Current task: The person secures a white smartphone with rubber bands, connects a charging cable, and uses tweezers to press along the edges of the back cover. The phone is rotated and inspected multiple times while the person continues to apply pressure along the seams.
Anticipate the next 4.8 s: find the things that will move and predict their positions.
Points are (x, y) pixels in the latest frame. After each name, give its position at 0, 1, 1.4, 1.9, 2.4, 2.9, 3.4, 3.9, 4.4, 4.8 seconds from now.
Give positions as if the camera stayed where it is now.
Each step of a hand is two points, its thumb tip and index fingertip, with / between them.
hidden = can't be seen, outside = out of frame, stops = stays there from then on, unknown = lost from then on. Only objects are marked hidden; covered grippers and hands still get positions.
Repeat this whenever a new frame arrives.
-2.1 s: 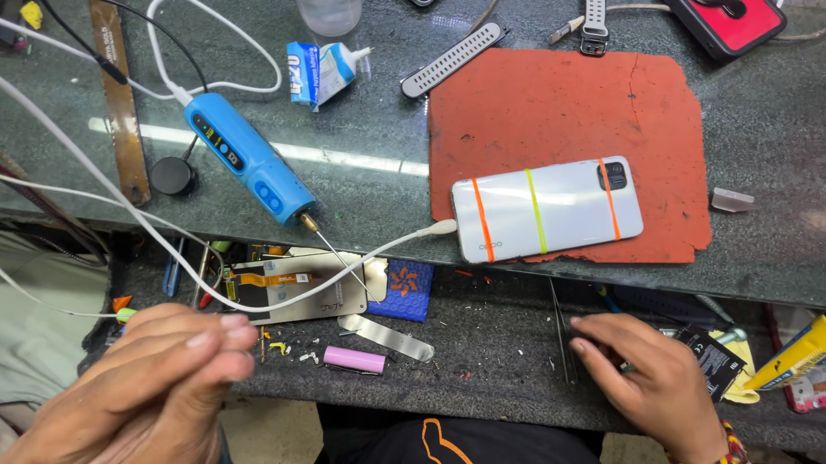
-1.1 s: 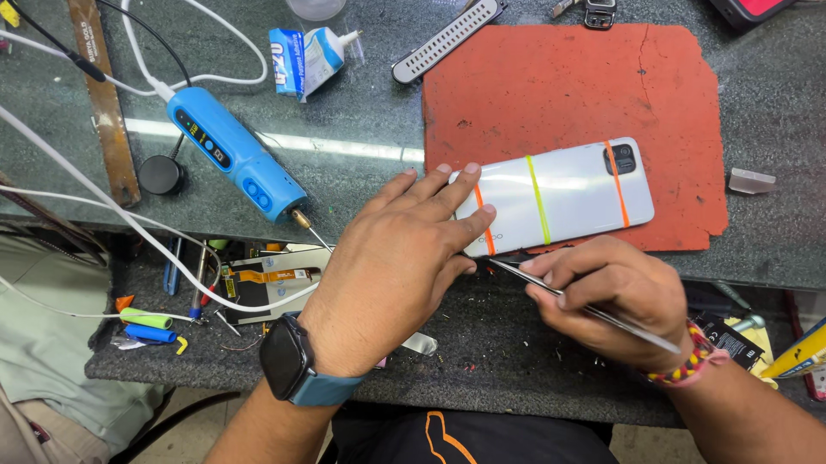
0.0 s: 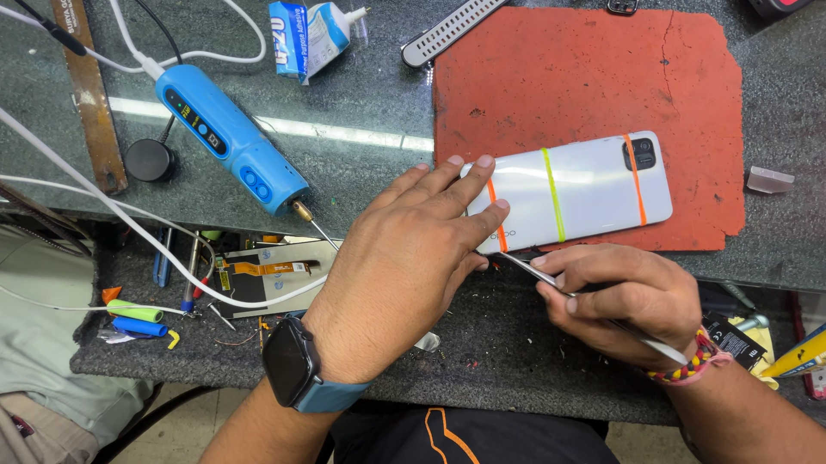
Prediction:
metal tweezers: (592, 307) (580, 310) (604, 302) (667, 304) (690, 302) (756, 210) (741, 222) (742, 221) (740, 229) (737, 231)
left hand: (481, 261)/(504, 200) (472, 263)/(505, 201) (491, 276)/(506, 202) (520, 263)/(502, 212) (527, 252)/(512, 217) (560, 248)/(510, 215) (567, 250)/(520, 214) (491, 254)/(518, 206) (516, 254)/(500, 180) (564, 253)/(532, 172)
right hand: (544, 293)/(581, 306) (530, 297)/(564, 307) (543, 274)/(580, 285) (614, 273)/(642, 277) (641, 264)/(648, 266) (737, 170)/(729, 153) (715, 183)/(699, 167) (721, 181)/(704, 168) (681, 187)/(706, 164) (676, 194)/(693, 169)

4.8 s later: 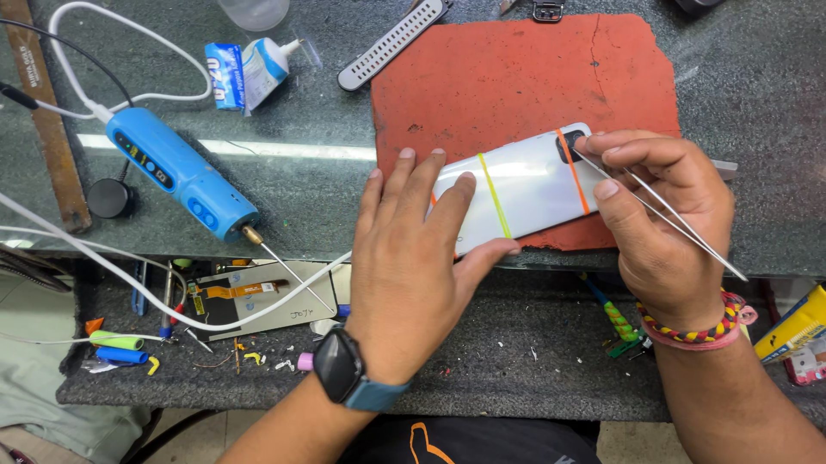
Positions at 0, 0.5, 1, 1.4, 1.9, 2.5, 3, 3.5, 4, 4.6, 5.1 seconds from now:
metal tweezers: (661, 214) (653, 211) (654, 212) (652, 213) (652, 214) (654, 215) (657, 213) (658, 214) (671, 223) (669, 248) (540, 313)
left hand: (505, 250)/(465, 175) (505, 244)/(472, 175) (479, 252)/(472, 177) (476, 253)/(470, 178) (505, 248)/(467, 176) (509, 255)/(467, 178) (482, 254)/(467, 176) (470, 263)/(474, 181) (429, 289)/(425, 235) (422, 285)/(406, 239) (438, 271)/(425, 208)
right hand: (603, 183)/(614, 159) (594, 183)/(605, 164) (592, 184)/(601, 164) (594, 182)/(603, 164) (591, 184)/(599, 170) (595, 184)/(600, 174) (602, 183)/(606, 172) (603, 182)/(605, 174) (598, 192)/(623, 185) (577, 215)/(603, 218) (472, 289)/(492, 288)

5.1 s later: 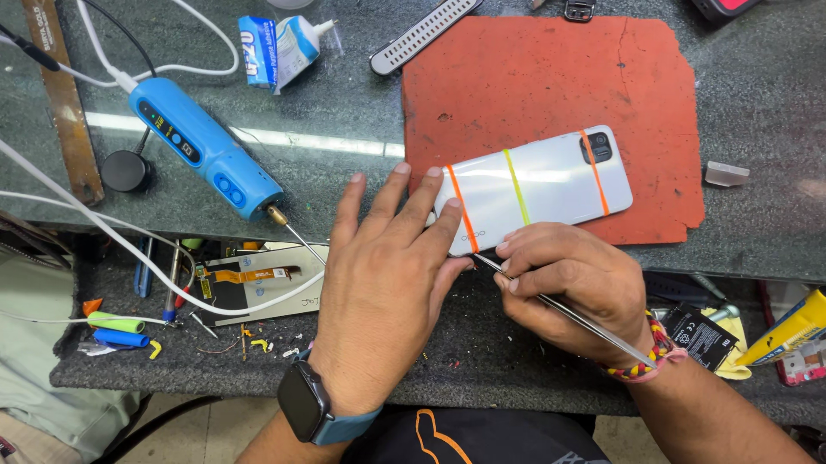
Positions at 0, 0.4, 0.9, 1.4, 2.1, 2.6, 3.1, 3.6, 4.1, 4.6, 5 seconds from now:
metal tweezers: (565, 311) (552, 309) (550, 306) (554, 305) (569, 298) (573, 304) (615, 303) (594, 290) (587, 292) stops
left hand: (463, 265)/(455, 202) (461, 265)/(453, 203) (460, 263)/(451, 204) (458, 263)/(452, 204) (470, 265)/(450, 202) (461, 263)/(451, 209) (468, 261)/(453, 204) (473, 258)/(454, 202) (457, 264)/(450, 199) (485, 271)/(469, 187) (425, 236)/(464, 197)
right hand: (495, 285)/(519, 284) (487, 286)/(504, 287) (488, 291)/(502, 287) (486, 286)/(506, 284) (497, 279)/(520, 279) (501, 286)/(523, 287) (583, 240)/(563, 232) (560, 226)/(543, 207) (555, 230)/(539, 211) (552, 232)/(538, 211) (549, 233)/(537, 212)

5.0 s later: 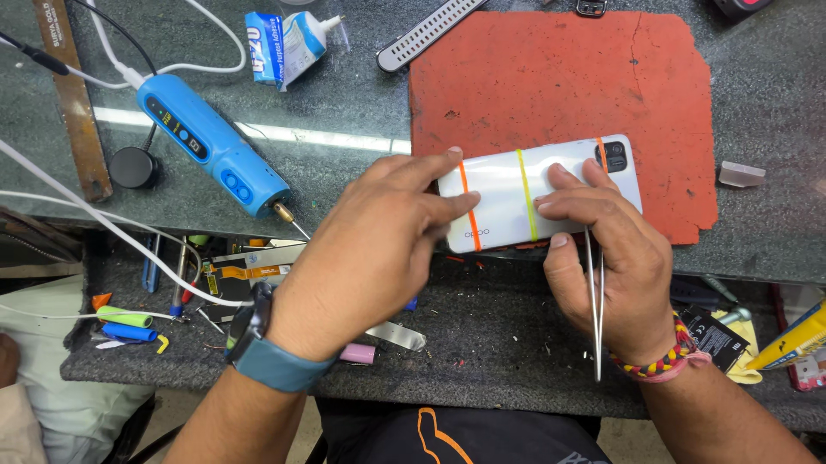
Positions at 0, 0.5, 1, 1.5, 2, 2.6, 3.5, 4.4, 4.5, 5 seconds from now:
white charging cable: (146, 251) (143, 254) (137, 227) stops
left hand: (436, 233)/(476, 194) (429, 230)/(473, 184) (454, 281)/(449, 241) (492, 267)/(435, 171) (485, 285)/(419, 138) (477, 304)/(435, 205) (506, 297)/(431, 182) (477, 262)/(436, 170) (474, 263)/(443, 187) (481, 272)/(446, 203)
right hand: (562, 231)/(550, 210) (563, 232)/(550, 213) (555, 231)/(543, 214) (554, 237)/(543, 224) (551, 238)/(541, 227) (556, 233)/(552, 224) (549, 243)/(540, 234) stops

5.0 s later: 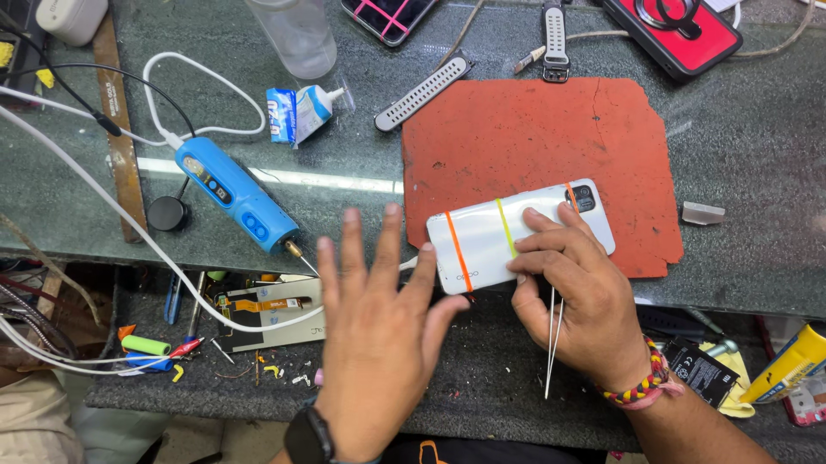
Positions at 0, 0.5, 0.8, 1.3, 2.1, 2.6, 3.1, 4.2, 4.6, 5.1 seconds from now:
left hand: (462, 304)/(430, 245) (461, 305)/(444, 255) (471, 301)/(439, 240) (446, 308)/(433, 256) (464, 311)/(441, 266) (448, 301)/(442, 276) (448, 294)/(428, 230) (480, 338)/(447, 306) (453, 302)/(440, 245) (470, 310)/(443, 230)

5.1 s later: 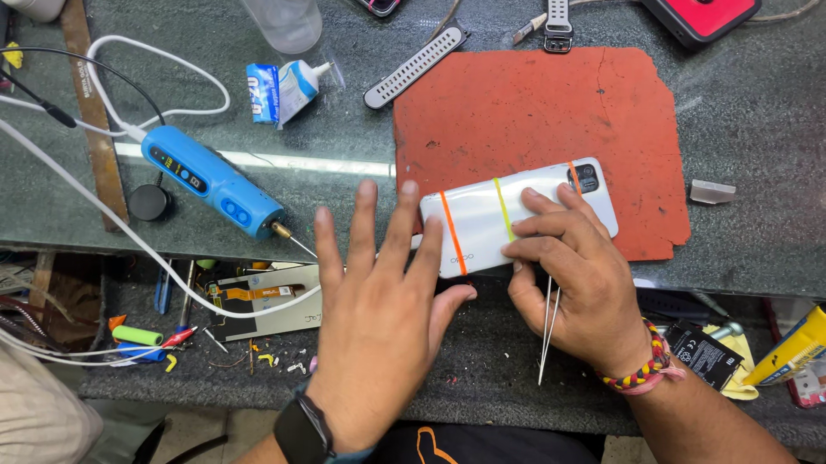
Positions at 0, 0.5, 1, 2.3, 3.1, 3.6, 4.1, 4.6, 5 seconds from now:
white smartphone with rubber bands: (518, 218) (516, 217) (503, 219) (504, 212) (507, 209) (507, 205) (506, 203) (517, 215) (557, 241)
metal tweezers: (552, 305) (488, 366) hidden (509, 379) (483, 363) (495, 375) (507, 387) (643, 415) (774, 276)
left hand: (465, 294)/(436, 210) (438, 281)/(424, 158) (428, 271)/(411, 158) (445, 284)/(422, 172) (432, 262)/(438, 195) (432, 261)/(436, 195) (448, 297)/(436, 196) (474, 282)/(467, 196) (471, 289)/(507, 238)
right hand: (520, 269)/(511, 253) (487, 315)/(448, 271) (476, 311)/(432, 259) (484, 339)/(492, 306) (493, 334)/(444, 286) (500, 321)/(443, 274) (497, 357)/(476, 319) (591, 338)/(589, 299) (712, 224)/(708, 190)

